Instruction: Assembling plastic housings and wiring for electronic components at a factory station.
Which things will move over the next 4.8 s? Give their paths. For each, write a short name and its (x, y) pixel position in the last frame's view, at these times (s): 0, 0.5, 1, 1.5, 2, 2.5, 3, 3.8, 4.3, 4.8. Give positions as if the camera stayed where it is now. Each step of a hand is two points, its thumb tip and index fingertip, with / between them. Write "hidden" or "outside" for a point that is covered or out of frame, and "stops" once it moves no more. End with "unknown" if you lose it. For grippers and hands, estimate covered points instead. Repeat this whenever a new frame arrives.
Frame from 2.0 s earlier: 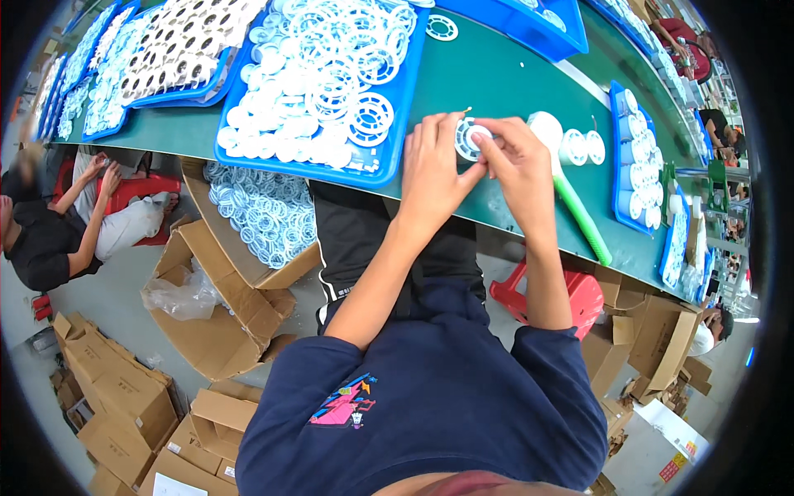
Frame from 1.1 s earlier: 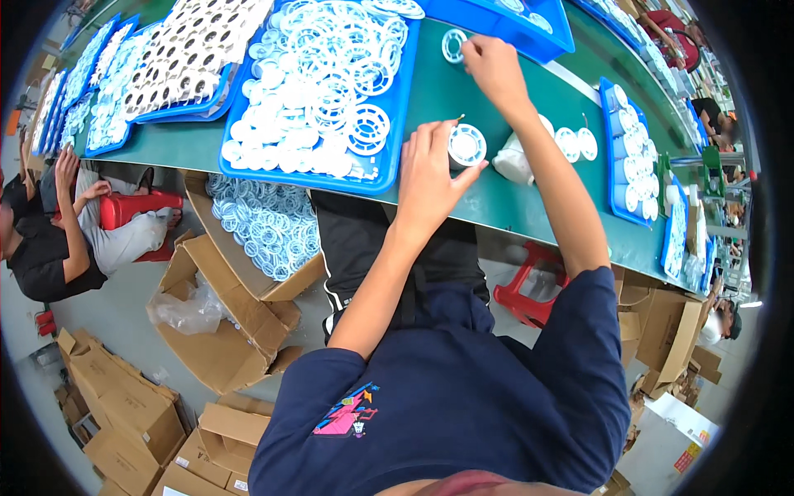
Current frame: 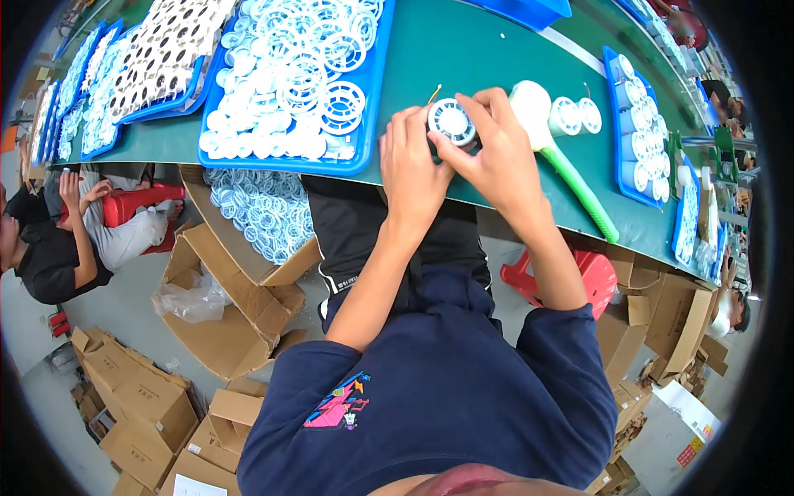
green-handled mallet with wrapped white head: (550, 149) (550, 149) (550, 149) (562, 121) (576, 174) (536, 190) (506, 89) (532, 200) (560, 155) (560, 155)
pale blue cylindrical housing with wire: (450, 125) (452, 127) (452, 125) (456, 123) (458, 126) (454, 133) (460, 135) (490, 68) (554, 88) (554, 88)
slotted plastic ring cover: (452, 122) (452, 122) (452, 123) (457, 121) (461, 124) (458, 131) (464, 131) (492, 65) (554, 86) (554, 86)
left hand: (451, 147)/(431, 109) (449, 150)/(432, 107) (475, 147)/(435, 104) (477, 145)/(435, 100) (472, 150)/(437, 96) (461, 157)/(409, 94) (470, 159)/(399, 92) (491, 91)/(471, 51) outside outside
right hand: (440, 140)/(460, 104) (443, 142)/(459, 101) (525, 146)/(534, 114) (560, 118)/(551, 120) (558, 189)/(566, 172) (531, 202)/(540, 148) (484, 99)/(487, 52) (516, 212)/(513, 180) (508, 162)/(510, 130) (507, 163)/(505, 128)

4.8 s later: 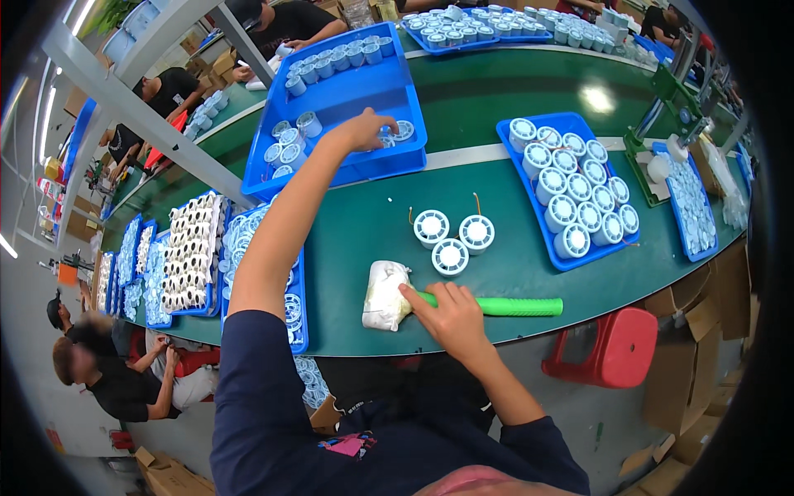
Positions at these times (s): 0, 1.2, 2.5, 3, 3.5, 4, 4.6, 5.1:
pale blue cylindrical housing with wire: hidden (333, 293) (379, 310) (381, 306) (381, 306) (379, 308) (375, 310) (372, 311)
slotted plastic ring cover: hidden hidden hidden hidden hidden (299, 298) (295, 300) (448, 325)
small white round cap: hidden hidden (357, 312) (378, 305) (379, 305) (376, 306) (372, 307) (369, 308)
left hand: (381, 150)/(396, 134) (322, 295)/(328, 258) (391, 324)/(359, 296) (399, 318)/(361, 292) (400, 318)/(361, 293) (394, 318)/(360, 297) (397, 325)/(365, 296) (391, 320)/(353, 300)
right hand: (427, 308)/(402, 286) (467, 295)/(453, 274) (350, 318)/(343, 306) (291, 338)/(268, 335) (283, 338)/(273, 331) (369, 266)/(366, 252) (299, 303)/(300, 291) (454, 336)/(466, 317)

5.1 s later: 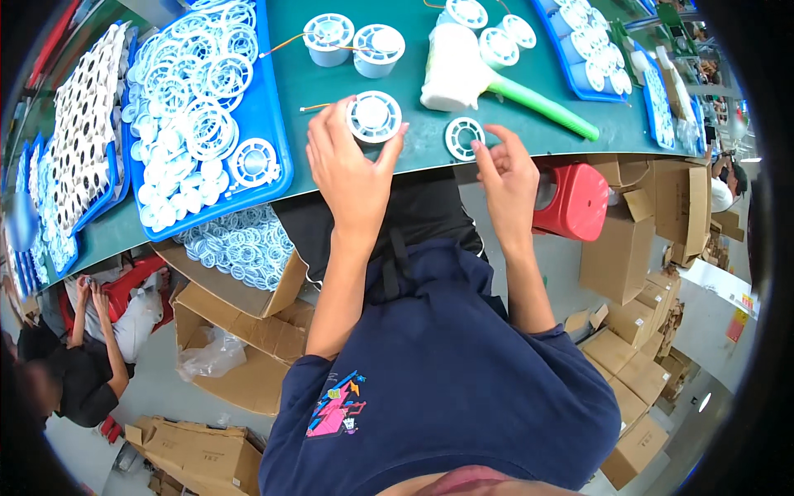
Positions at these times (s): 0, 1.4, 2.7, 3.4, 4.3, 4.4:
green-handled mallet with wrapped white head: (491, 83) (491, 83) (495, 67) (444, 132) (481, 164) (481, 139)
pale blue cylindrical housing with wire: (373, 119) (380, 126) (376, 130) hidden (483, 73) (483, 73)
slotted plastic ring cover: (465, 139) (387, 122) (389, 120) hidden (483, 85) (483, 85)
left hand: (400, 130)/(351, 102) (399, 145)/(359, 111) (412, 143)/(358, 102) (412, 147)/(334, 107) (419, 95)/(369, 49) (414, 75)/(353, 32)
right hand: (476, 151)/(487, 129) (378, 147)/(394, 102) (504, 80)/(503, 99) (448, 150)/(453, 112) (485, 178)/(488, 148) (488, 155)/(490, 124)

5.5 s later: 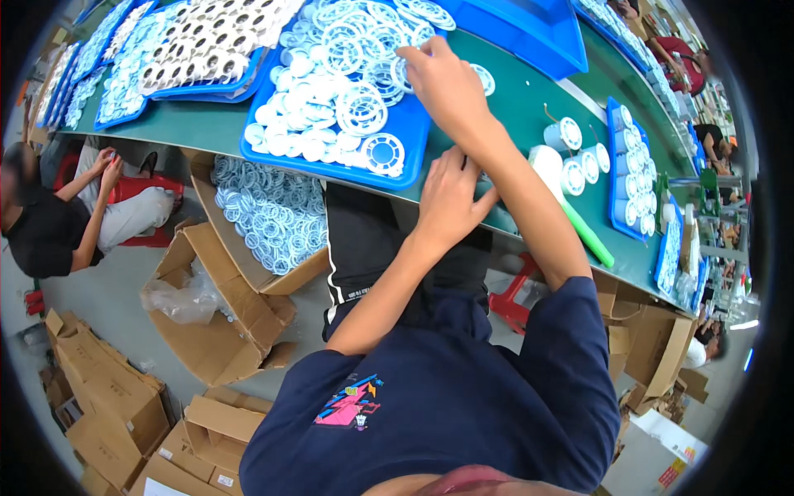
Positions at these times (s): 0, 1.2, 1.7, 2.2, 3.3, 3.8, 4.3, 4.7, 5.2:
green-handled mallet with wrapped white head: (562, 198) (562, 198) (562, 198) (562, 198) (562, 198) (562, 198) (562, 198) (550, 205) (558, 148)
slotted plastic ring cover: hidden (506, 204) (471, 171) (471, 170) (466, 176) (463, 174) (466, 174) (458, 175) (472, 172)
left hand: (495, 186)/(484, 155) (471, 193)/(457, 150) (467, 193)/(456, 152) (468, 193)/(456, 154) (469, 201)/(458, 153) (463, 197)/(451, 146) (467, 200)/(457, 148) (460, 197)/(447, 149) (470, 195)/(459, 146)
right hand: (413, 70)/(403, 55) (487, 219)/(511, 185) (457, 187)/(478, 149) (456, 185)/(474, 149) (450, 196)/(475, 155) (450, 195)/(475, 155) (520, 209)/(534, 184) (551, 224)/(566, 214) (569, 179)/(567, 193)

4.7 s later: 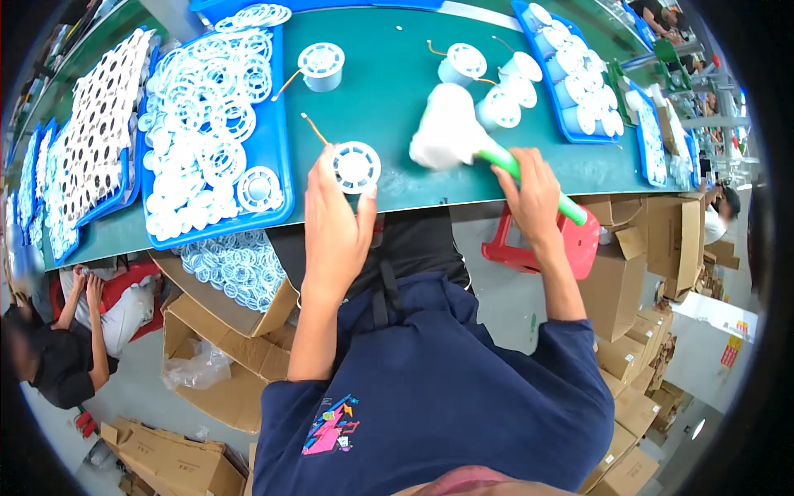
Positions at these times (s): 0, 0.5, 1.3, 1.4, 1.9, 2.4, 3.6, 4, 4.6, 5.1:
green-handled mallet with wrapped white head: (485, 150) (451, 88) (414, 126) (414, 126) (414, 126) (414, 126) (414, 126) (426, 112) (466, 142) (475, 171)
pale blue cylindrical housing with wire: (355, 167) (366, 160) (371, 169) (368, 168) (365, 168) (364, 168) (369, 171) stops
slotted plastic ring cover: (355, 166) (367, 158) (370, 166) (367, 166) (364, 166) (364, 165) (369, 170) (372, 167) stops
left hand: (368, 187)/(330, 146) (377, 181)/(339, 137) (380, 189)/(346, 145) (378, 190)/(346, 145) (372, 192)/(342, 142) (375, 192)/(349, 146) (371, 199)/(354, 149) (375, 197)/(358, 146) (383, 195)/(359, 145) (387, 194)/(362, 142)
right hand: (497, 169)/(510, 152) (482, 120)/(492, 135) (374, 195)/(373, 152) (374, 197)/(373, 153) (367, 197)/(369, 152) (367, 197)/(369, 150) (393, 192)/(378, 151) (433, 129)/(442, 102) (479, 157)/(465, 156) (482, 198)/(473, 182)

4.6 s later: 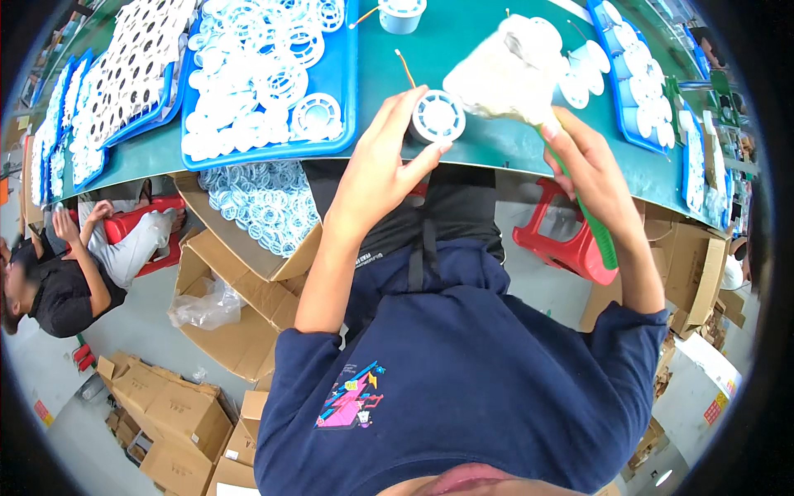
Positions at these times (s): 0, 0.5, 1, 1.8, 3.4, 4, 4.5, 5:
green-handled mallet with wrapped white head: (535, 109) (537, 141) (520, 180) (572, 186) (571, 115) stops
pale blue cylindrical housing with wire: (401, 11) (401, 11) (401, 11) (401, 11) hidden (424, 65) (452, 63) (427, 84)
slotted plastic ring cover: (439, 117) (439, 116) (444, 112) (453, 108) hidden hidden hidden hidden
small white round cap: hidden hidden hidden hidden hidden hidden (495, 81) (444, 75)
left hand: (442, 147)/(425, 92) (446, 147)/(428, 90) (441, 152)/(399, 75) (452, 135)/(433, 84) unknown
right hand: (545, 127)/(528, 125) (539, 170)/(531, 154) (532, 203)/(527, 152) (567, 204)/(577, 173) (323, 57)/(316, 39) (419, 26)/(429, 25) (490, 86)/(489, 68) (451, 88)/(446, 54)

